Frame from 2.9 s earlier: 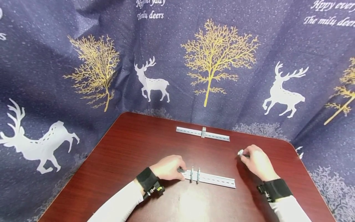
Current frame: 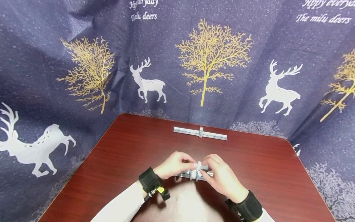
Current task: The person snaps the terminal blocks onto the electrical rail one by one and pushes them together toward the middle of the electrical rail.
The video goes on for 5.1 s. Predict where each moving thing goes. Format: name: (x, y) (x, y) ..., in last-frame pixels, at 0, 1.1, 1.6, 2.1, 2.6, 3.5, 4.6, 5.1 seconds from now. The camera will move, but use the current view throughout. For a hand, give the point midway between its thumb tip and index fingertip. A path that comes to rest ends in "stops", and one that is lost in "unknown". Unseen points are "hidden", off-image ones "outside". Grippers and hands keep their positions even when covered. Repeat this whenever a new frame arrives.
gray terminal block: (199, 168) (199, 172) (200, 177) (207, 170) (208, 171) (206, 171) (202, 170) (202, 170)
left hand: (197, 167) (197, 170) (198, 172) (188, 168) (186, 176) stops
right hand: (202, 171) (203, 175) (206, 180) (212, 173) (212, 173) (210, 174) (205, 171) (205, 171)

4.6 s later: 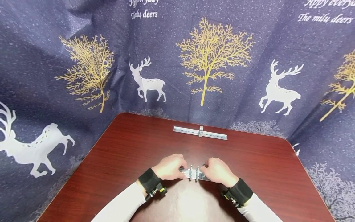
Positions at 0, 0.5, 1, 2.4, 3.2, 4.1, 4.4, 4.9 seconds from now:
left hand: (186, 176) (185, 177) (185, 177) (185, 177) (186, 176) (183, 155) (189, 158) (192, 174)
right hand: (206, 171) (205, 171) (204, 173) (203, 176) (204, 176) (209, 167) (212, 164) (203, 173)

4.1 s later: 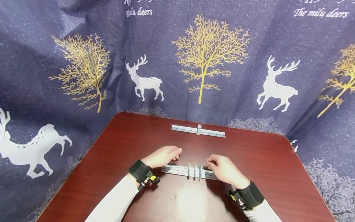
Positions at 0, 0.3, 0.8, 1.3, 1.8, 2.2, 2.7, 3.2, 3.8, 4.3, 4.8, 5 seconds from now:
gray terminal block: (200, 172) (200, 172) (201, 171) (200, 171) (199, 171) (199, 171) (199, 171) (198, 172) (198, 172) (198, 172) (199, 169) (200, 164)
gray terminal block: (189, 171) (189, 171) (189, 171) (190, 170) (194, 171) (195, 171) (196, 170) (195, 172) (195, 172) (195, 172) (195, 169) (197, 164)
gray terminal block: (195, 171) (195, 171) (195, 171) (195, 171) (195, 171) (197, 171) (197, 171) (196, 172) (196, 172) (196, 172) (197, 169) (198, 164)
left hand: (180, 153) (187, 157) (190, 173) (190, 174) (193, 175) (195, 176) (195, 177) (184, 174) (169, 172) (164, 171) (165, 167) (167, 162)
right hand: (206, 165) (209, 162) (201, 171) (200, 177) (199, 176) (198, 176) (198, 176) (208, 176) (223, 178) (225, 180) (225, 178) (227, 174)

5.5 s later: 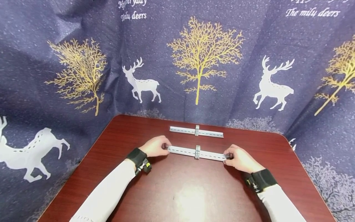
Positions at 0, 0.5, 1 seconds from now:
right hand: (224, 160) (223, 153) (222, 151)

